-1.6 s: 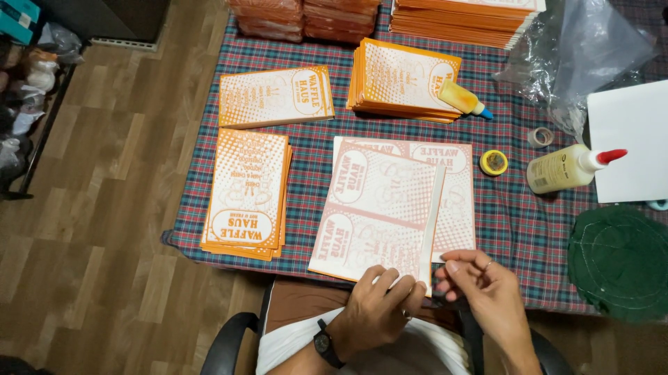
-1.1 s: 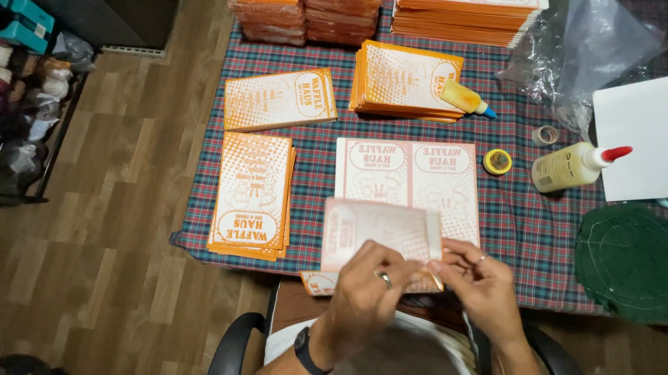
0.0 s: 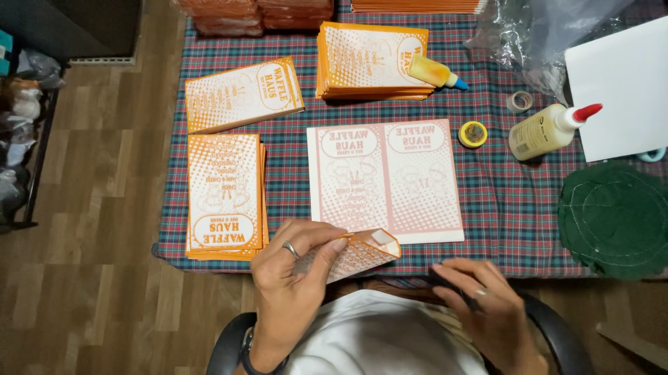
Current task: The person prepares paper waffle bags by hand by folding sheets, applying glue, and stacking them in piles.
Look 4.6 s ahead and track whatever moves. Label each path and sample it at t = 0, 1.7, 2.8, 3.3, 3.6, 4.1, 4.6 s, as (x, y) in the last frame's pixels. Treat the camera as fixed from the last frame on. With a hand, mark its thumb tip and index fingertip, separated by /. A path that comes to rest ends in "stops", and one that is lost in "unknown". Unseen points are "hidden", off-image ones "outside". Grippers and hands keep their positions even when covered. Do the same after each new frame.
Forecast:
printed waffle bag sheet: (350, 255) (354, 269) (357, 296) (360, 294) (385, 261) (358, 190) (359, 194)
left hand: (339, 239)/(341, 236) (338, 257)/(336, 253) (348, 266)/(346, 260) (348, 264)/(344, 265) (347, 259)/(349, 255) (332, 250)/(344, 244) (344, 255)/(345, 248)
right hand: (442, 287)/(441, 269) (582, 311)/(597, 309) (411, 295)/(413, 289) (407, 284)/(414, 265) (419, 259)/(432, 251) (396, 250)/(386, 241) (397, 249)/(386, 240)

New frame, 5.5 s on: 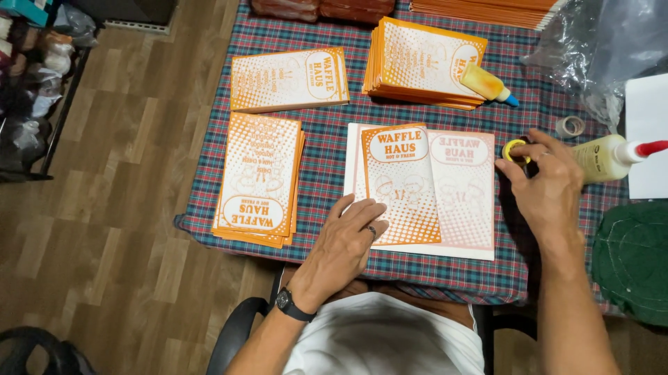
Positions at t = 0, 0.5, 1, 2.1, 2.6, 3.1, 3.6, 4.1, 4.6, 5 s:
printed waffle bag sheet: (401, 186) (402, 191) (398, 191) (397, 190) (395, 211) (388, 266) (263, 166) (261, 167) hidden hidden
yellow tape roll: (516, 152) (424, 241) (425, 229) (413, 242) (531, 226) (536, 227) (536, 226) (542, 228) stops
stack of folded orange waffle bags: (258, 179) (258, 179) (258, 179) (258, 179) (258, 179) (258, 179) (258, 179) (259, 182) (275, 184) (324, 204)
left hand: (366, 231)/(382, 227) (375, 239)/(382, 235) (376, 246)/(404, 242) (372, 235)/(382, 215) (398, 284)/(392, 250) (380, 291)/(390, 285) (256, 144)/(225, 135) (298, 186)/(218, 138) (297, 197)/(236, 145) (344, 242)/(287, 165)
right hand: (503, 161)/(518, 153) (417, 254)/(423, 234) (421, 235)/(429, 220) (413, 249)/(422, 236) (525, 229)/(533, 216) (523, 231)/(538, 216) (527, 231)/(537, 212) (390, 223)/(389, 200) (300, 186)/(300, 169) (327, 208)/(333, 176)

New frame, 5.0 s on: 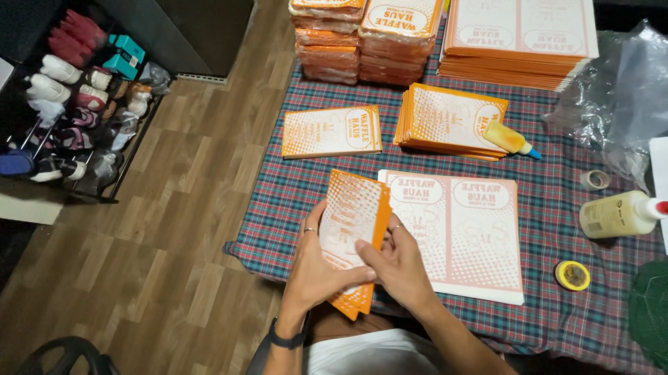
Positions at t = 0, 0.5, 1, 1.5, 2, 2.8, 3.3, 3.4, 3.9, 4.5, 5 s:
stack of folded orange waffle bags: (353, 240) (409, 233) (410, 244) (393, 271) (416, 243) (374, 225) (313, 218) stops
pale folded waffle bag sheets: (332, 131) (332, 131) (332, 131) (332, 131) (332, 131) (284, 107) (261, 141) (328, 162) (421, 216) (364, 220) (459, 234)
left hand: (370, 277)/(321, 202) (387, 255)/(363, 204) (396, 250)/(380, 222) (357, 254)/(350, 238) (343, 230)/(310, 170) (216, 123)/(219, 108) (175, 164)/(170, 147) (225, 168)/(228, 151) (338, 201)/(343, 200) (304, 202)/(303, 189) (395, 200)/(420, 202)
right hand: (356, 243)/(362, 214) (409, 261)/(432, 208) (409, 254)/(416, 230) (404, 281)/(406, 254) (454, 263)/(454, 238) (415, 229)/(411, 208) (412, 167)/(438, 107) (434, 180)/(458, 93) (484, 196)/(497, 182) (512, 225)/(499, 199) (521, 222)/(515, 219)

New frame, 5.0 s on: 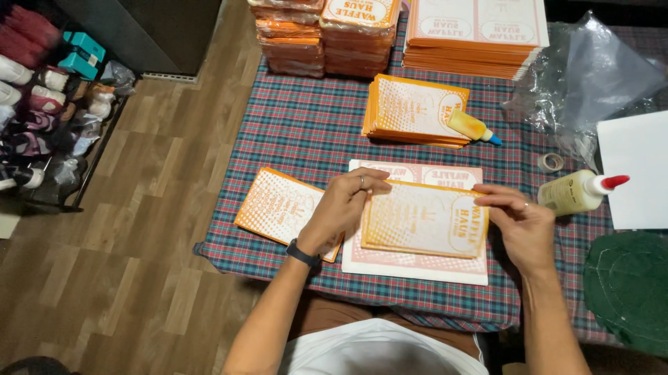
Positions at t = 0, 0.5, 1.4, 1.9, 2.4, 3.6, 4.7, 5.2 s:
printed waffle bag sheet: hidden hidden hidden (280, 216) (311, 245) (342, 238) (317, 237) (363, 256)
pale folded waffle bag sheets: (425, 219) (417, 213) (394, 217) (387, 221) (387, 221) hidden hidden hidden
single folded waffle bag: hidden hidden hidden hidden hidden (421, 236) (444, 228) (450, 227)
left hand: (365, 190)/(389, 191) (406, 215)/(399, 182) (315, 222)/(331, 187) (230, 200)/(223, 179) (234, 210)/(253, 191) (295, 220)/(299, 216) (272, 225)/(275, 221) (302, 232)/(306, 227)
right hand: (484, 205)/(479, 202) (430, 224)/(431, 192) (410, 250)/(433, 194) (388, 252)/(391, 210) (385, 245)/(373, 230) (461, 211)/(469, 201) (487, 211)/(494, 203) (441, 228)/(446, 207)

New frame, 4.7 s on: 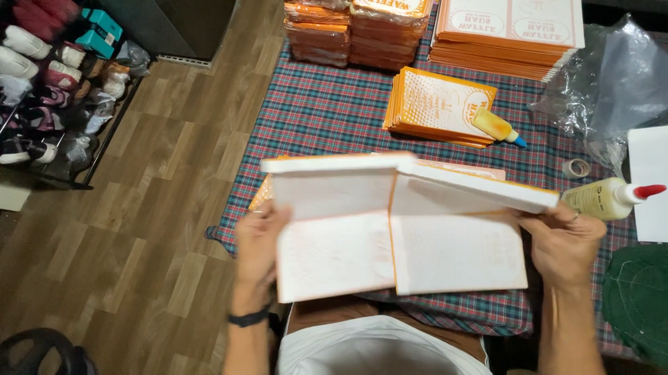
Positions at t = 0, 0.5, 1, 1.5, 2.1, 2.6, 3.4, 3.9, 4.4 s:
printed waffle bag sheet: (336, 227) (382, 249) (399, 249) (276, 211) (400, 249) (264, 206) (449, 214) (433, 216) (424, 216)
single folded waffle bag: hidden hidden (409, 251) (442, 217) hidden hidden hidden hidden hidden
single folded waffle bag: hidden hidden hidden hidden (418, 253) (442, 220) hidden hidden hidden
left hand: (292, 212)/(294, 209) (323, 221)/(326, 216) (341, 220)/(348, 212) (227, 211)/(228, 214) (344, 219)/(350, 214) (218, 208)/(220, 204) (387, 189)/(398, 182) (425, 218)/(410, 173) (400, 224)/(400, 177)
right hand: (511, 212)/(519, 205) (463, 226)/(470, 205) (458, 228)/(467, 207) (498, 216)/(485, 212) (464, 226)/(471, 209) (496, 228)/(483, 213) (503, 215)/(495, 207) (435, 222)/(448, 178) (426, 233)/(448, 181)

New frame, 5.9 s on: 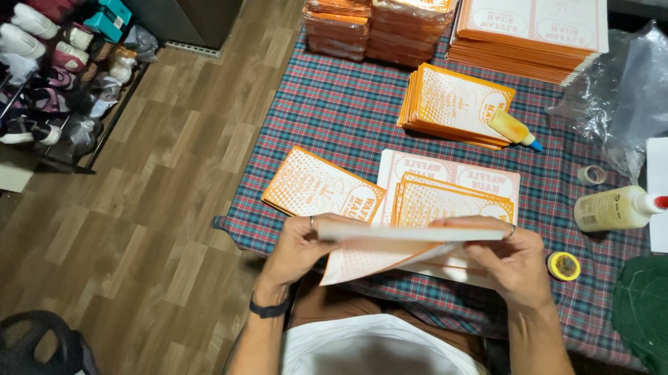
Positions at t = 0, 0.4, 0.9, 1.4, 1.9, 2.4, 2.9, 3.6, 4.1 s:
folded waffle bag sheets: (402, 245) (421, 256) (306, 212) (411, 254) (313, 224) (404, 258) (322, 230) (416, 258) (288, 216)
single folded waffle bag: hidden (430, 259) (469, 230) hidden hidden hidden hidden hidden hidden
single folded waffle bag: hidden hidden hidden (419, 257) (465, 237) hidden hidden hidden hidden
single folded waffle bag: hidden hidden hidden hidden hidden (411, 260) (469, 250) hidden hidden
single folded waffle bag: hidden hidden hidden hidden hidden hidden hidden (427, 260) (454, 223)
left hand: (349, 241)/(355, 233) (363, 222)/(369, 213) (255, 204)/(255, 206) (356, 222)/(363, 219) (264, 212)/(265, 207) (348, 226)/(352, 224) (275, 214)/(277, 215) (355, 225)/(361, 221) (233, 211)/(235, 202)
right hand: (473, 241)/(450, 226) (479, 232)/(498, 214) (520, 229)/(520, 221) (473, 246)/(490, 223) (524, 231)/(528, 224) (466, 249)/(483, 226) (525, 229)/(531, 220) (479, 239)/(489, 221) (514, 228)/(505, 229)

